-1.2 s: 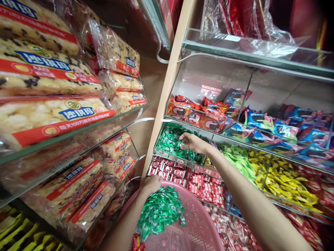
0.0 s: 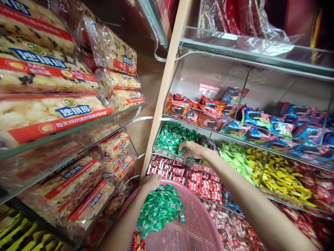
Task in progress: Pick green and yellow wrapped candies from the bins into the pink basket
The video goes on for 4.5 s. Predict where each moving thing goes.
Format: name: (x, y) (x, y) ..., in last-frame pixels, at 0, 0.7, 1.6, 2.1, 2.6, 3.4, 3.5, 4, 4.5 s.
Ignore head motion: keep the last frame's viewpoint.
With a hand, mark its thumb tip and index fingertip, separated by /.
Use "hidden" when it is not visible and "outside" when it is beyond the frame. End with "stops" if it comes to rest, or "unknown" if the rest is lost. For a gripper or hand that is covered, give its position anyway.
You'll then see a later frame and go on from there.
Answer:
pink plastic basket: (172, 223) hidden (171, 227) (170, 231) (171, 233) (170, 234) (170, 234) (172, 239) (172, 233)
square green wrapped candy: hidden hidden hidden (172, 176) (176, 236) stops
right hand: (183, 157)/(179, 152) (174, 148)/(173, 141) (177, 151)/(173, 142) (174, 180)/(169, 171) (184, 206)/(178, 198) (184, 212)/(181, 212) (182, 212)/(182, 212) (160, 224)/(158, 220) outside/(128, 239)

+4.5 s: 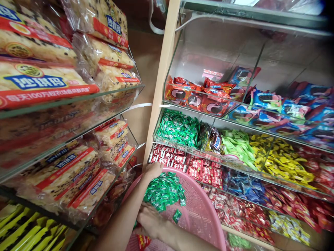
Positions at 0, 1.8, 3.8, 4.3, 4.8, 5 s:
pink plastic basket: (174, 213) (172, 213) (171, 211) (170, 211) (170, 209) (171, 206)
small handful of green wrapped candies: hidden hidden (182, 199) (184, 197) (183, 194) (190, 152)
right hand: (135, 232)/(132, 219) (186, 190)/(186, 187) unknown

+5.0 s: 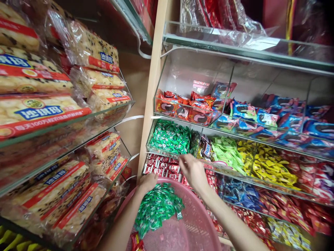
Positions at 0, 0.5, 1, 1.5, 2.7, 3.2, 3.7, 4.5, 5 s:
pink plastic basket: (167, 222) (168, 217) stops
small handful of green wrapped candies: (182, 162) (181, 149) (179, 142) (179, 146) (178, 144) (178, 146) (173, 141) hidden hidden
right hand: (181, 160)/(179, 161) (189, 156)/(184, 156) (184, 147)/(180, 145) (181, 154)/(178, 147) (184, 151)/(178, 149) (183, 153)/(179, 151) (172, 145)/(174, 143) (170, 149)/(169, 145) (171, 146)/(170, 143)

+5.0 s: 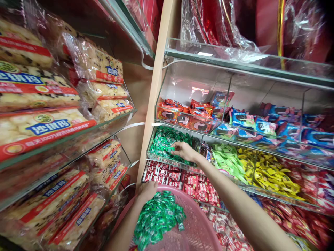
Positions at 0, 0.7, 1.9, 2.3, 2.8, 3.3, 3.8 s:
pink plastic basket: (168, 227) hidden (168, 229) (168, 235) (167, 236) stops
right hand: (171, 153)/(171, 150) (172, 154)/(173, 154) (172, 155)/(171, 151) (178, 151)/(176, 144) (184, 206)/(180, 203) (190, 209)/(181, 205) (187, 212)/(181, 206)

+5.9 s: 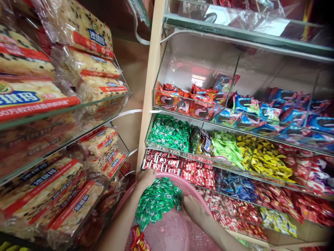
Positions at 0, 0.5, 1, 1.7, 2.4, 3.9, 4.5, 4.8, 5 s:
pink plastic basket: (166, 218) (166, 217) (166, 216) (167, 214) (167, 213) stops
small handful of green wrapped candies: (181, 202) (180, 201) (181, 179) (182, 146) (184, 141) (174, 140) hidden hidden hidden

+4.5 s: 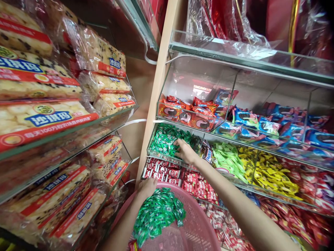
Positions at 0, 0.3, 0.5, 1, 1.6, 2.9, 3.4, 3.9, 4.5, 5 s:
pink plastic basket: (168, 224) (167, 224) (167, 224) (168, 225) (168, 226) (166, 230) stops
right hand: (176, 154)/(173, 145) (176, 155)/(173, 148) (177, 155)/(173, 151) (172, 155)/(172, 151) (171, 153)/(172, 149) (184, 202)/(177, 200) unknown

